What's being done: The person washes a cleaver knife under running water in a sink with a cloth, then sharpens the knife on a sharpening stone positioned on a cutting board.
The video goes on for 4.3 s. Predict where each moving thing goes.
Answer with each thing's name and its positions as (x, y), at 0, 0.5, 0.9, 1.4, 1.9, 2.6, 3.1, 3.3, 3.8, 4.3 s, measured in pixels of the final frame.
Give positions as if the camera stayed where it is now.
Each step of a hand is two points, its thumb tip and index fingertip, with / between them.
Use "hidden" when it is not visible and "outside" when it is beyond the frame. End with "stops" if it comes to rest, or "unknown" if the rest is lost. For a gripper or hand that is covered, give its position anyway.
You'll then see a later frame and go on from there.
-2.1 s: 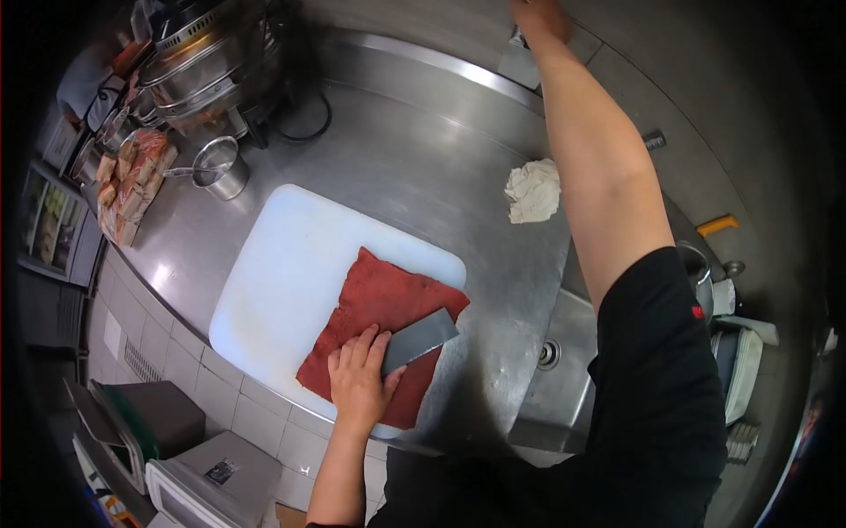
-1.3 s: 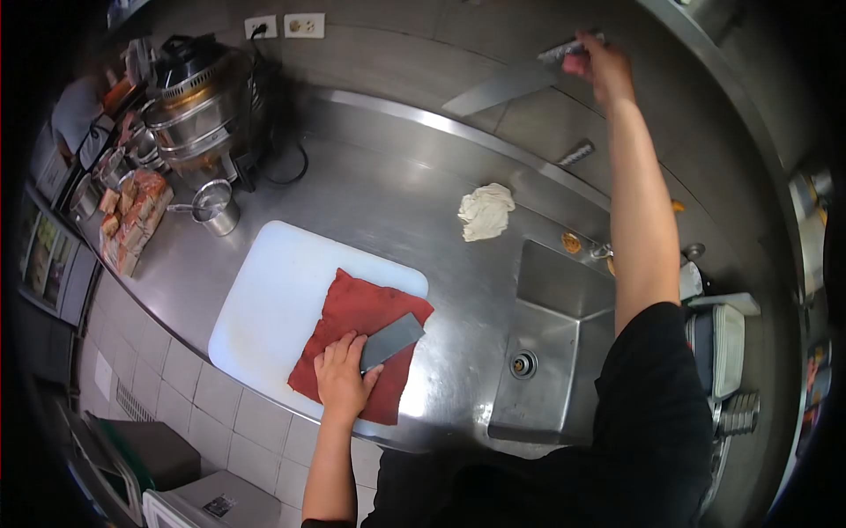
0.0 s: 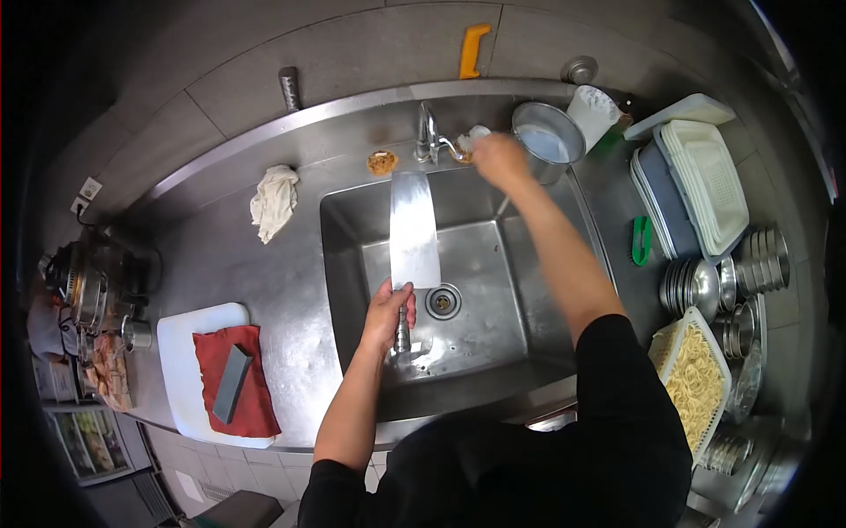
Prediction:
steel cleaver: (414, 248) (437, 240) (437, 254) (418, 260) (438, 266) (436, 254) (430, 248) (436, 269) (439, 267) (430, 248)
blue scouring sponge cloth: (542, 141) (534, 129) (445, 201) (425, 256) (440, 205) (436, 219) (422, 263) (441, 219) (480, 219) (431, 248)
left hand: (409, 285)/(407, 288) (423, 261)/(427, 276) (436, 283)/(430, 279) (424, 293)/(417, 289) (431, 301)/(429, 296) (434, 282)/(430, 277) (427, 289)/(423, 285) (427, 305)/(428, 299) (429, 302)/(428, 297) (429, 276)/(425, 272)
right hand: (480, 157)/(477, 145) (541, 138)/(538, 123) (450, 213)/(447, 192) (433, 264)/(422, 259) (448, 210)/(441, 202) (442, 225)/(435, 218) (428, 269)/(422, 263) (443, 213)/(439, 206) (479, 213)/(476, 207) (436, 253)/(432, 244)

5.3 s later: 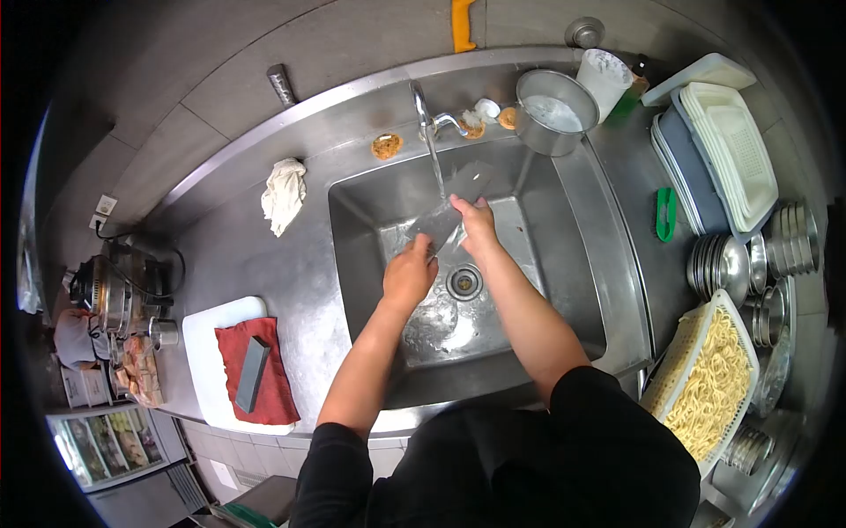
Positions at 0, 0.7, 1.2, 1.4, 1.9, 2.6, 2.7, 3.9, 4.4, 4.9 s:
steel cleaver: (447, 215) (421, 221) (417, 230) (415, 232) (414, 232) (422, 236) (419, 232) (414, 242) (417, 228) (400, 170)
blue scouring sponge cloth: (464, 230) (429, 199) (419, 214) (416, 222) (439, 202) (454, 193) (438, 198) (421, 222) (435, 264) (416, 179)
left hand: (435, 263)/(426, 246) (416, 264)/(408, 252) (417, 270)/(408, 258) (417, 272)/(407, 260) (407, 274)/(395, 262) (409, 283)/(398, 271) (411, 278)/(400, 266) (411, 288)/(401, 276) (425, 288)/(408, 278) (388, 162)/(401, 177)
right hand: (451, 193)/(461, 190) (429, 206)/(427, 195) (425, 218)/(421, 210) (427, 225)/(420, 217) (442, 208)/(442, 201) (452, 198)/(452, 192) (444, 203)/(444, 198) (429, 226)/(426, 218) (420, 223)/(418, 220) (423, 192)/(423, 174)

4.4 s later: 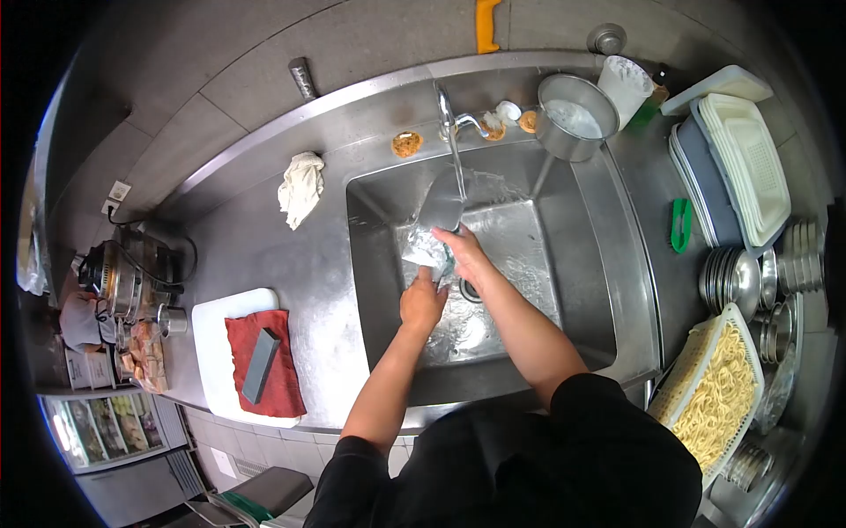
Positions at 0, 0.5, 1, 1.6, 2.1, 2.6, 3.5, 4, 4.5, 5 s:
steel cleaver: (435, 227) (420, 168) (401, 156) (472, 189) (477, 214) (426, 220) (403, 245) (376, 311) (282, 384) (257, 357)
blue scouring sponge cloth: (451, 264) (436, 178) (455, 213) (524, 213) (549, 119) (574, 125) (574, 125) (574, 125) (574, 125) hidden
left hand: (440, 288)/(423, 277) (408, 160)/(421, 176) (368, 146)/(386, 144) (451, 172)/(462, 181) (456, 201)/(466, 208) (404, 218)/(417, 219) (386, 272)/(397, 256) (360, 329)/(373, 319) (269, 390)/(286, 382) (233, 390)/(228, 377)
right hand: (438, 222)/(436, 220) (443, 192)/(444, 173) (453, 215)/(440, 196) (532, 198)/(535, 192) (543, 113)/(543, 101) (423, 158)/(427, 160) (458, 158)/(453, 168) (464, 128)/(467, 135) (334, 386)/(300, 360) (284, 367)/(299, 401)

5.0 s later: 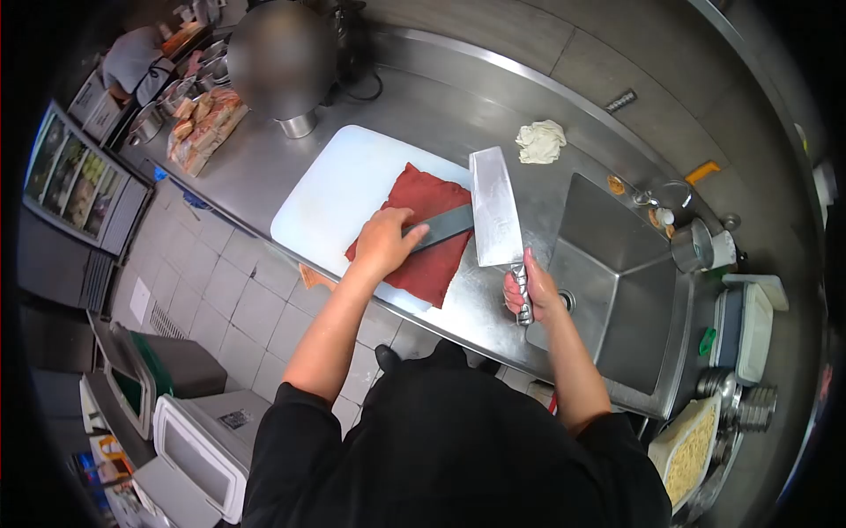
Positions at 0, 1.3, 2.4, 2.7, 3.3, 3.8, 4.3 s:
steel cleaver: (497, 222) (455, 258) (462, 240) (458, 199) (459, 204) (460, 213) (460, 232)
left hand: (427, 228)/(411, 212) (449, 252)/(450, 215) (457, 240)/(450, 195) (449, 196)/(439, 159) (452, 202)/(443, 161) (454, 209)/(445, 169) (455, 234)/(447, 190)
right hand: (525, 250)/(513, 287) (453, 312)/(479, 289) (456, 278)/(479, 258) (451, 227)/(471, 209) (451, 235)/(472, 218) (451, 244)/(474, 226) (455, 275)/(478, 253)

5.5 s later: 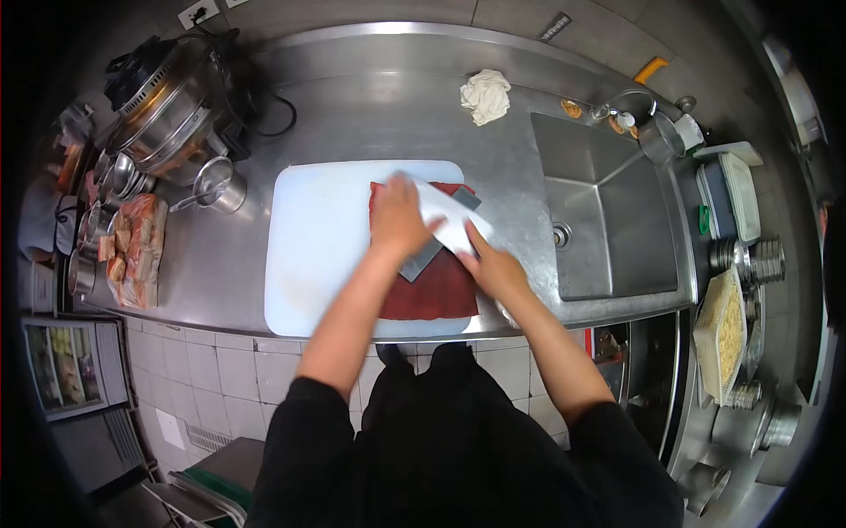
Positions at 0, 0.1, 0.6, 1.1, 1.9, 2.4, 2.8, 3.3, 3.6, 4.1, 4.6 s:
steel cleaver: (448, 218) (439, 199) (437, 200) (455, 227) (450, 201) (452, 199) (463, 215) (456, 207) (489, 267) (488, 265) (483, 259)
left hand: (441, 218)/(409, 181) (431, 204)/(399, 169) (427, 201)/(393, 169) (449, 230)/(415, 192) (444, 206)/(408, 171) (451, 208)/(414, 171) (455, 216)/(421, 176) (447, 207)/(412, 168) (489, 279)/(460, 234) (486, 276)/(455, 230) (481, 271)/(449, 226)
right hand: (460, 258)/(470, 226) (448, 236)/(456, 206) (446, 235)/(453, 205) (466, 267)/(474, 233) (460, 236)/(468, 205) (468, 243)/(477, 211) (472, 253)/(480, 220) (466, 243)/(473, 212) (500, 308)/(508, 270) stops

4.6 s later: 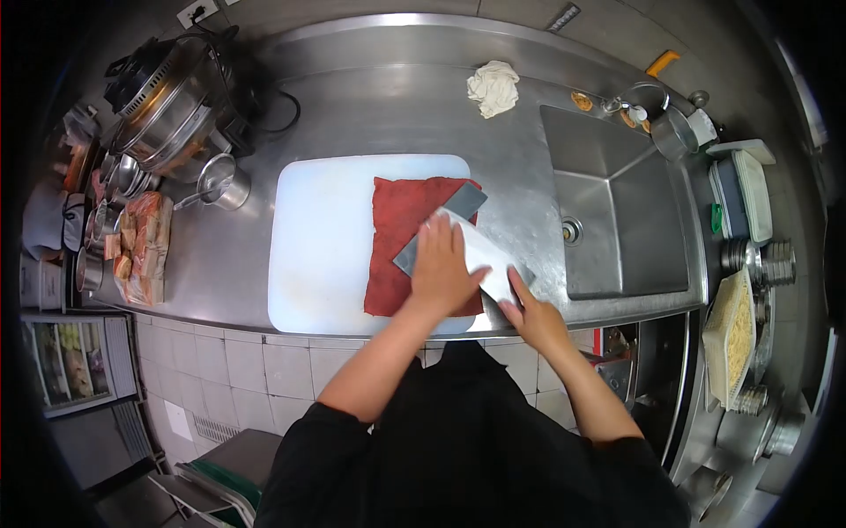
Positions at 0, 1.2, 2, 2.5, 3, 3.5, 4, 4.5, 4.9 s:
steel cleaver: (488, 257) (449, 197) (475, 226) (466, 212) (459, 199) (463, 196) (453, 194) (445, 192) (456, 216)
left hand: (486, 269)/(454, 223) (440, 199)/(404, 164) (467, 229)/(433, 187) (457, 213)/(421, 174) (449, 204)/(413, 165) (454, 201)/(419, 161) (444, 201)/(408, 163) (438, 202)/(402, 166) (451, 220)/(411, 182)
right hand: (502, 307)/(510, 268) (460, 235)/(468, 202) (484, 269)/(493, 231) (475, 251)/(483, 217) (468, 238)/(474, 206) (474, 234)/(481, 201) (466, 231)/(470, 201) (455, 229)/(461, 197) (470, 254)/(475, 219)

